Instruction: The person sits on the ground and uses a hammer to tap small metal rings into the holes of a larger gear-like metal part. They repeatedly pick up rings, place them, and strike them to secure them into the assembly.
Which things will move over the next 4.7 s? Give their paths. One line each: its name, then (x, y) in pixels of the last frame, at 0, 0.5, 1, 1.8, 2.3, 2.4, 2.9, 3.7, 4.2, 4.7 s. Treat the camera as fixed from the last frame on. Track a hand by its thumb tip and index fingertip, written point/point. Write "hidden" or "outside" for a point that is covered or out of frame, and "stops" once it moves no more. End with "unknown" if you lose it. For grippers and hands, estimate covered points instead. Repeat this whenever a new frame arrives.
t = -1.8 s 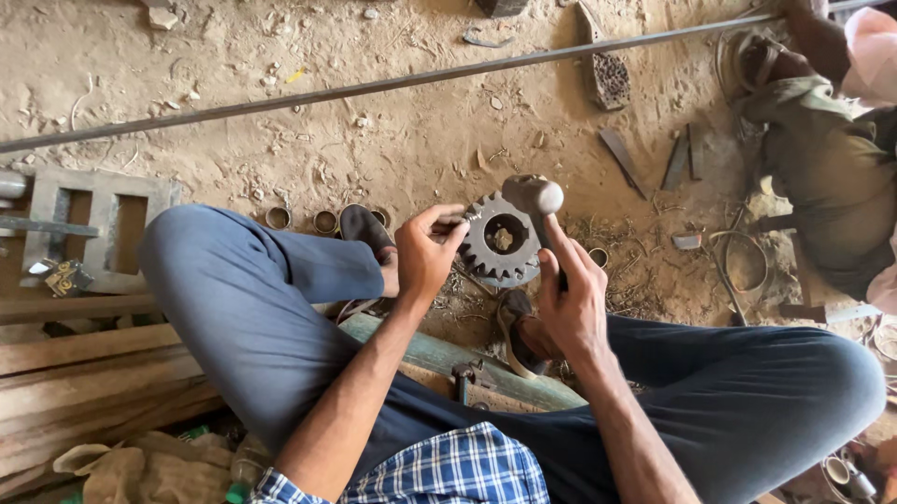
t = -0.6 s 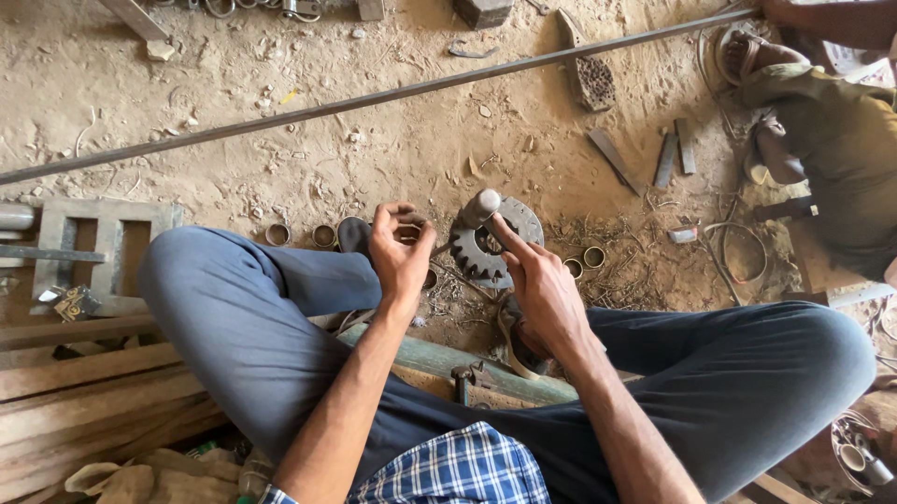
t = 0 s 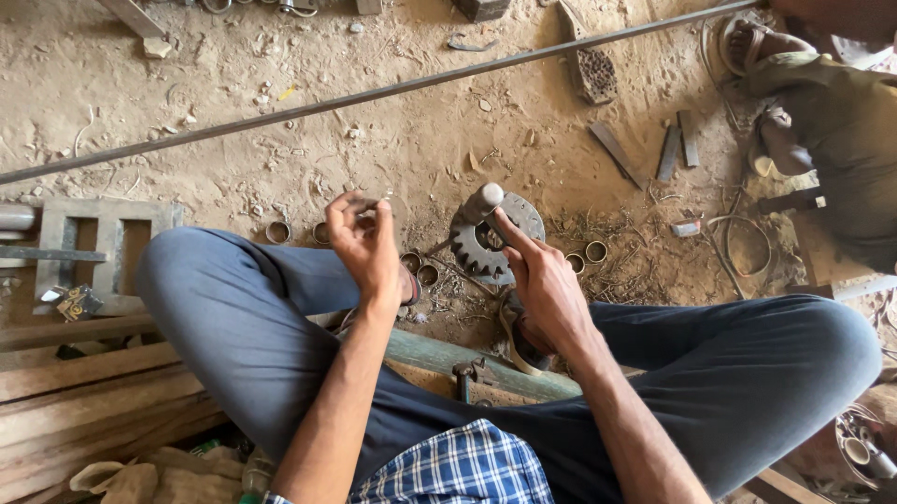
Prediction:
ball-peen hammer: (499, 224) (545, 206) (494, 232) (502, 221) (500, 221) (495, 224) (485, 235) (487, 230) (507, 220) (506, 231)
left hand: (384, 204)/(360, 195) (450, 221)/(437, 206) (455, 225)/(436, 207) (453, 226)/(450, 216) (457, 226)/(450, 223) (456, 227)/(450, 223) (451, 228)/(449, 219) (451, 229)/(445, 222) (458, 229)/(451, 216) (438, 212)/(430, 198)
right hand: (505, 248)/(499, 205) (548, 231)/(561, 188) (507, 256)/(494, 216) (508, 246)/(505, 203) (509, 248)/(504, 206) (507, 249)/(501, 209) (498, 263)/(485, 222) (498, 253)/(487, 211) (515, 245)/(513, 204) (516, 258)/(507, 220)

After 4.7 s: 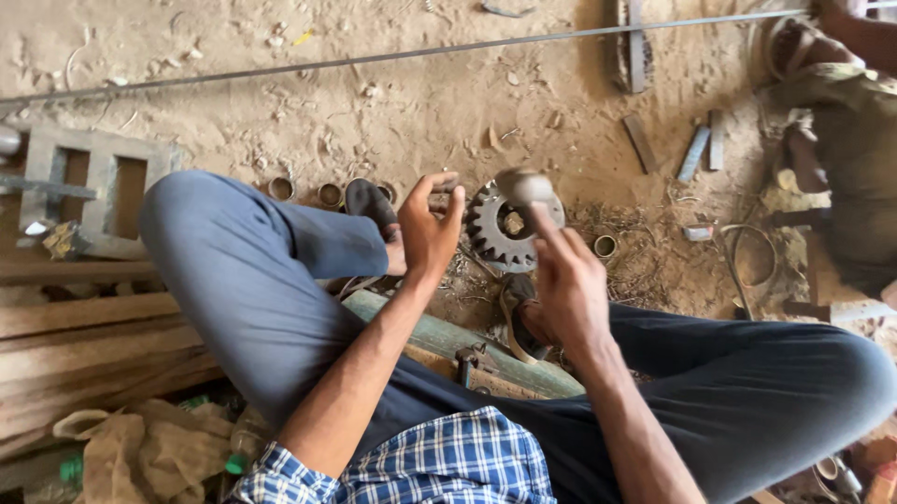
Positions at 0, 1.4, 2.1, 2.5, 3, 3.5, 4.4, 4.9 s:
ball-peen hammer: (534, 217) (549, 215) (533, 233) (534, 246) (545, 230) (541, 228) hidden hidden
left hand: (459, 187)/(452, 172) (454, 200)/(458, 185) (510, 209)/(479, 155) (538, 239)/(534, 181) (546, 223)/(545, 173) (535, 220)/(532, 175) unknown
right hand: (540, 247)/(536, 206) (547, 236)/(561, 188) (545, 255)/(585, 206) (733, 242)/(736, 230) (694, 274)/(696, 259) (604, 255)/(612, 246) (619, 223)/(620, 223) (589, 256)/(589, 254)

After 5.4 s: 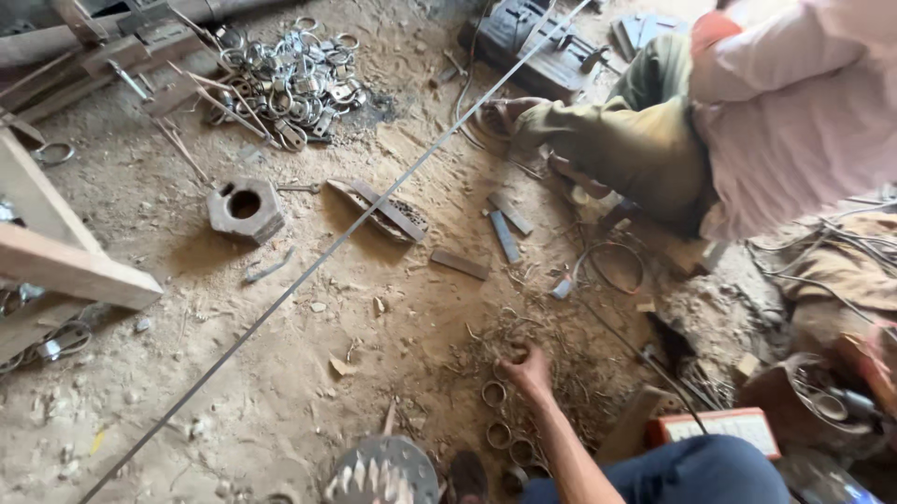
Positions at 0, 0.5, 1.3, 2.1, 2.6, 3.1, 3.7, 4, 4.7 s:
small metal pin: hidden (424, 455) outside (344, 502) (345, 500) (353, 490) (350, 493) (346, 490) (340, 494)
left hand: outside/(365, 469) outside outside outside outside/(338, 503) outside/(338, 500) outside stops
right hand: (505, 362)/(517, 340) (446, 470)/(438, 449) outside outside outside outside outside outside outside

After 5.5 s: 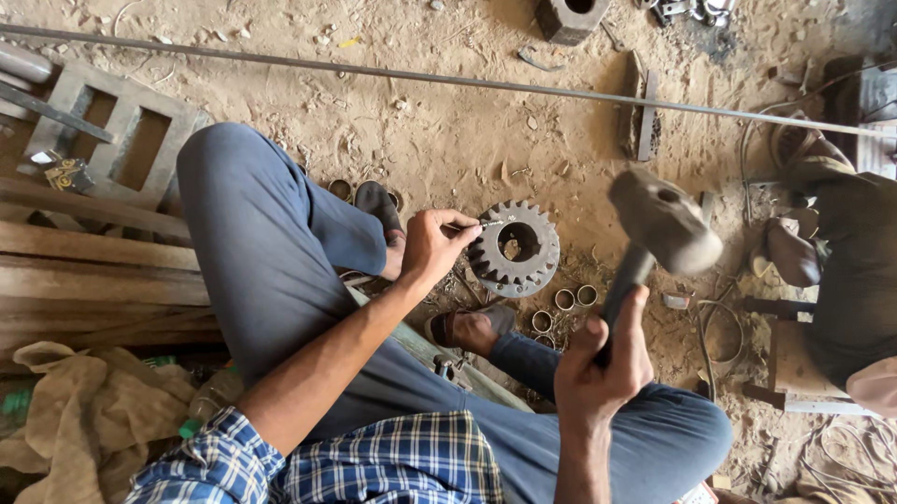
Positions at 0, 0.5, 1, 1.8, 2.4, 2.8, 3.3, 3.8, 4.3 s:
ball-peen hammer: (634, 269) (582, 246) (531, 251) (523, 257) (563, 249) (568, 239) (522, 243) (559, 249) (509, 255)
left hand: (479, 228)/(475, 223) (481, 230)/(477, 224) (481, 228)/(477, 221) (480, 227)/(474, 223) (479, 227)/(474, 222) (480, 230)/(473, 224) (481, 227)/(472, 223) (483, 215)/(480, 219) (453, 193)/(456, 205)
right hand: (599, 317)/(638, 286) (573, 306)/(591, 267) (539, 307)/(546, 267) (530, 310)/(537, 274) (553, 303)/(567, 263) (563, 303)/(576, 262) (531, 307)/(533, 259) (562, 308)/(573, 265) (512, 309)/(517, 267)

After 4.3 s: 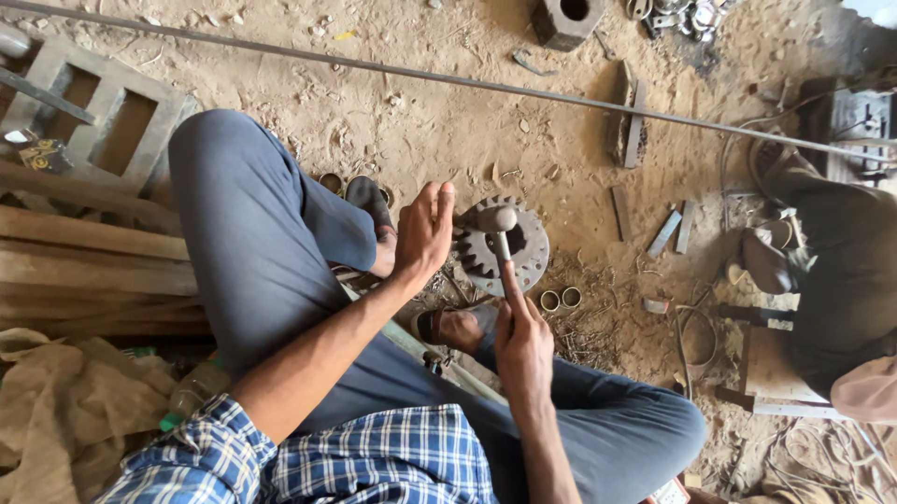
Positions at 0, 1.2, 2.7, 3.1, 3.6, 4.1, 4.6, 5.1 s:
ball-peen hammer: (502, 249) (631, 243) (641, 258) (602, 288) (613, 277) (606, 285) (531, 266) (549, 269)
toothed metal gear: (502, 242) (502, 242) (497, 240) (474, 231) (472, 238) (486, 242) (497, 253) (512, 239)
left hand: (447, 188)/(448, 200) (441, 184)/(445, 200) (478, 241)/(460, 203) (472, 220)/(444, 182) (457, 226)/(467, 193) (467, 223)/(466, 201) (457, 210)/(467, 211) (415, 175)/(472, 195)
right hand: (504, 303)/(509, 261) (599, 305)/(637, 269) (614, 304)/(652, 269) (581, 331)/(606, 299) (585, 319)/(621, 293) (579, 324)/(619, 296) (528, 326)/(548, 279) (547, 319)/(566, 278)

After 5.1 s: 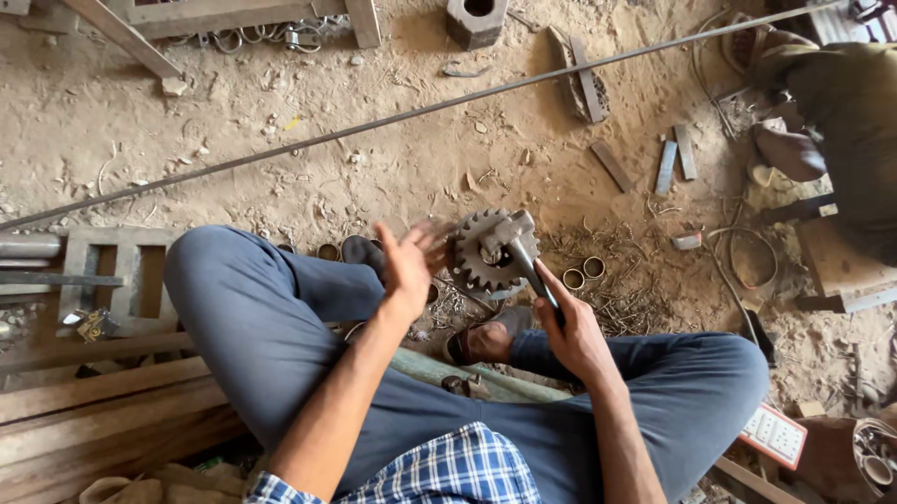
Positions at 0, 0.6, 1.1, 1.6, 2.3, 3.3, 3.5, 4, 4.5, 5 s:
ball-peen hammer: (521, 258) (521, 261) (519, 306) (534, 313) (526, 280) (420, 288) hidden hidden hidden hidden
small metal ring: hidden hidden hidden hidden hidden (550, 313) (550, 313) (550, 313) (563, 267) (583, 197)
left hand: (379, 224)/(439, 218) (503, 235)/(504, 205) (518, 227)/(525, 216) (550, 347)/(550, 323) (533, 301)/(521, 282) (437, 305)/(418, 264) (460, 313)/(451, 281) (469, 309)/(457, 283) (468, 307)/(456, 289) (502, 257)/(490, 217)
right hand: (539, 303)/(541, 259) (529, 316)/(529, 269) (616, 254)/(615, 245) (582, 268)/(575, 252) (590, 264)/(582, 248) (667, 271)/(667, 261) (632, 289)/(625, 278) (567, 304)/(564, 300) (548, 318)/(549, 314) (587, 228)/(590, 199)

